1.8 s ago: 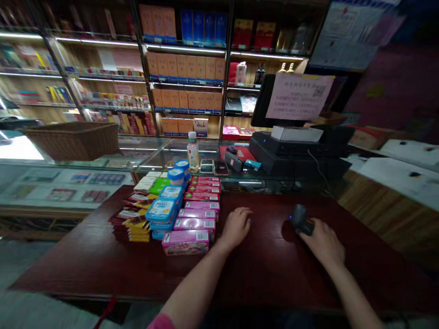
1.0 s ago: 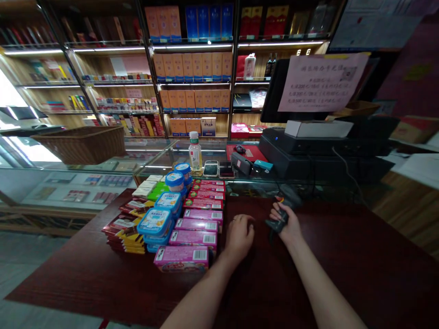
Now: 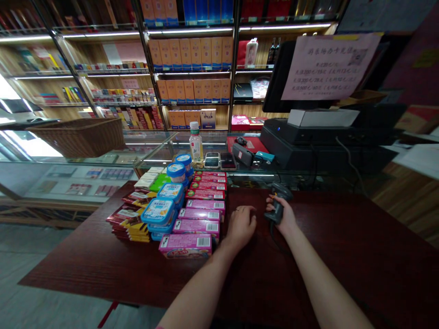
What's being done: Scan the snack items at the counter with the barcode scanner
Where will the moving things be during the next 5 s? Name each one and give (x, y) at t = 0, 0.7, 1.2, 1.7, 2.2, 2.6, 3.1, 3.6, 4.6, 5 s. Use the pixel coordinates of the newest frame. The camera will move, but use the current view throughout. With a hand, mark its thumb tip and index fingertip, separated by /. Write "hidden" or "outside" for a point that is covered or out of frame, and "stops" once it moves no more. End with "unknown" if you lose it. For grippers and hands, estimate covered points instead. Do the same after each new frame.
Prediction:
dark gray barcode scanner: (279, 201) (278, 202) (277, 201) (277, 200) (278, 200) (278, 201) (278, 201) (277, 202) (280, 217) (301, 238)
pink snack box: (186, 246) (186, 246) (186, 246) (186, 246) (186, 246) (186, 246) (186, 246) (186, 246) (190, 248) (222, 270)
left hand: (252, 217)/(256, 211) (255, 218)/(258, 211) (255, 218)/(258, 211) (255, 218)/(258, 211) (256, 219)/(258, 212) (251, 217)/(251, 205) (254, 219)/(254, 210) (257, 222)/(258, 211) (179, 259)/(180, 232) (198, 283)/(205, 256)
right hand: (272, 196)/(272, 196) (271, 196)/(270, 194) (270, 195)/(270, 195) (271, 196)/(270, 194) (271, 196)/(270, 194) (272, 197)/(270, 194) (271, 197)/(269, 194) (270, 197)/(270, 195) (273, 208)/(271, 212) (292, 230)/(287, 234)

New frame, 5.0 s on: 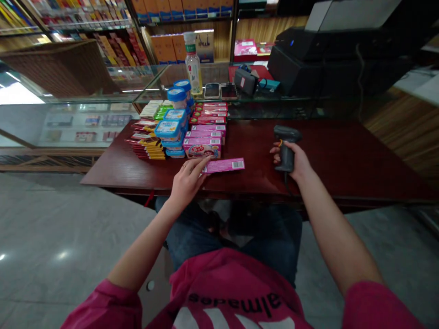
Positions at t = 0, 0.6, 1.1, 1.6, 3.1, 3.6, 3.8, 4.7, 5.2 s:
dark gray barcode scanner: (287, 145) (302, 152) (307, 152) (358, 147) (297, 142) (254, 157) (268, 157) (297, 161) (309, 152)
pink snack box: (224, 166) (265, 131) (263, 130) (281, 134) (313, 112) stops
pink snack box: (202, 148) (202, 148) (202, 148) (202, 148) (202, 148) (212, 151) (221, 155) (260, 136) (266, 134)
left hand: (206, 172)/(210, 156) (251, 136)/(257, 127) (248, 135)/(255, 125) (267, 137)/(274, 128) (235, 137)/(241, 116) (196, 160)/(202, 148) (203, 162)/(210, 151) (244, 141)/(249, 131) (248, 137)/(253, 131)
right hand: (282, 140)/(277, 144) (299, 145)/(292, 151) (303, 147)/(296, 153) (357, 140)/(344, 145) (298, 139)/(287, 141) (253, 159)/(253, 159) (258, 167)/(263, 158) (290, 163)/(284, 160) (302, 154)/(303, 155)

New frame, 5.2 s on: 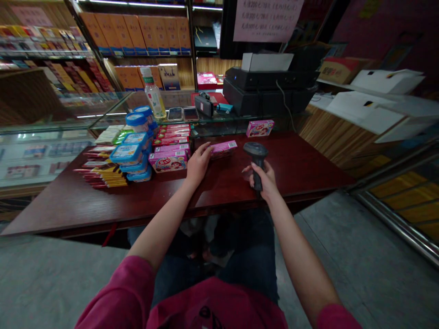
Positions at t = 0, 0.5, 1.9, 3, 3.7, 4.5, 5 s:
dark gray barcode scanner: (257, 161) (294, 153) (227, 157) (234, 161) (248, 158) (277, 153) (293, 154)
pink snack box: (223, 149) (257, 139) (264, 129) stops
pink snack box: (169, 162) (169, 162) (169, 162) (187, 168) (220, 147) (228, 148) (265, 136)
left hand: (210, 154)/(214, 147) (246, 143)/(252, 135) (160, 173)/(157, 151) (172, 175)/(178, 164) (206, 152)/(211, 143) (218, 148)/(220, 143) (252, 142)/(259, 132)
right hand: (251, 163)/(255, 164) (291, 148)/(292, 155) (230, 158)/(225, 158) (235, 164)/(233, 165) (247, 161)/(243, 162) (277, 154)/(272, 157) (296, 155)/(288, 158)

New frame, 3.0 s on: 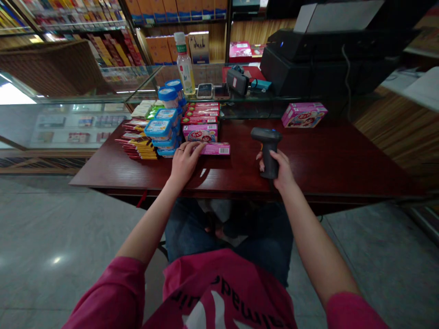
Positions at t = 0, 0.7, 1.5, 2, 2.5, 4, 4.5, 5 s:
dark gray barcode scanner: (268, 147) (285, 145) (325, 143) (347, 147) (340, 145) (247, 150) (298, 147) (352, 150)
pink snack box: (213, 149) (250, 131) (259, 132) (306, 123) (311, 119) stops
pink snack box: (200, 133) (200, 133) (200, 133) (200, 133) (200, 133) (218, 139) (248, 141) (312, 134)
left hand: (199, 154)/(205, 144) (234, 135)/(241, 125) (249, 131)/(251, 126) (289, 127)/(301, 116) (285, 127)/(297, 110) (204, 144)/(210, 136) (232, 143)/(240, 136) (291, 136)/(305, 128)
right hand: (269, 151)/(265, 151) (284, 149)/(278, 149) (325, 144)/(315, 148) (351, 148)/(336, 151) (347, 149)/(332, 150) (250, 157)/(244, 154) (301, 151)/(292, 150) (354, 153)/(343, 152)

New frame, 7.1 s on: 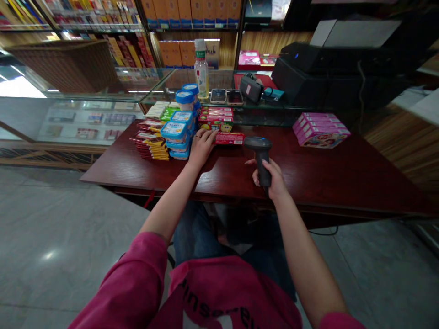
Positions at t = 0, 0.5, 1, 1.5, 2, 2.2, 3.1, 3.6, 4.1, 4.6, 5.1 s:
dark gray barcode scanner: (260, 155) (260, 156) (350, 164) (371, 171) (362, 169) (333, 159) (262, 151) (264, 151) (323, 154) (382, 171) (367, 165)
red snack box: (228, 139) (229, 139) (282, 149) (333, 144) (334, 142) stops
red snack box: (216, 124) (216, 124) (216, 124) (216, 124) (216, 124) (216, 124) (232, 128) (237, 133) (268, 148) (345, 153) (341, 149)
left hand: (213, 143)/(218, 130) (214, 142)/(219, 128) (263, 150)/(272, 142) (314, 147)/(325, 138) (311, 148)/(325, 133) (279, 143)/(293, 126) (221, 135)/(227, 125) (223, 138)/(230, 131) (250, 149)/(257, 143) (320, 158)/(338, 149) (314, 156)/(335, 139)
right hand: (262, 160)/(257, 160) (261, 160)/(257, 161) (351, 166)/(341, 167) (377, 174)/(355, 172) (370, 171)/(350, 168) (338, 165)/(321, 161) (261, 158)/(256, 153) (263, 157)/(257, 152) (317, 161)/(311, 156) (374, 175)/(364, 168) (360, 172)/(352, 165)

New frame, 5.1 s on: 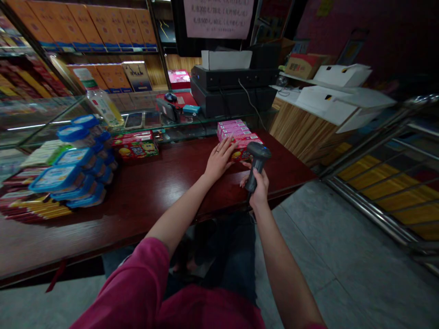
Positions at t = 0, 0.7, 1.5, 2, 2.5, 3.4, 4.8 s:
dark gray barcode scanner: (257, 162) (176, 165) (177, 164) (177, 166) (225, 161) (263, 161) (174, 160)
red snack box: (135, 147) (136, 148) (157, 154) (157, 155) (186, 164) (248, 155) (232, 156)
left hand: (232, 160)/(238, 143) (135, 161)/(125, 140) (144, 163)/(145, 150) (143, 162)/(143, 148) (171, 168)/(175, 158) (238, 164)/(244, 150) (139, 155)/(131, 136)
right hand: (253, 169)/(250, 163) (175, 168)/(175, 167) (176, 170)/(177, 167) (175, 171)/(176, 169) (220, 171)/(222, 166) (249, 169)/(255, 166) (173, 162)/(175, 163)

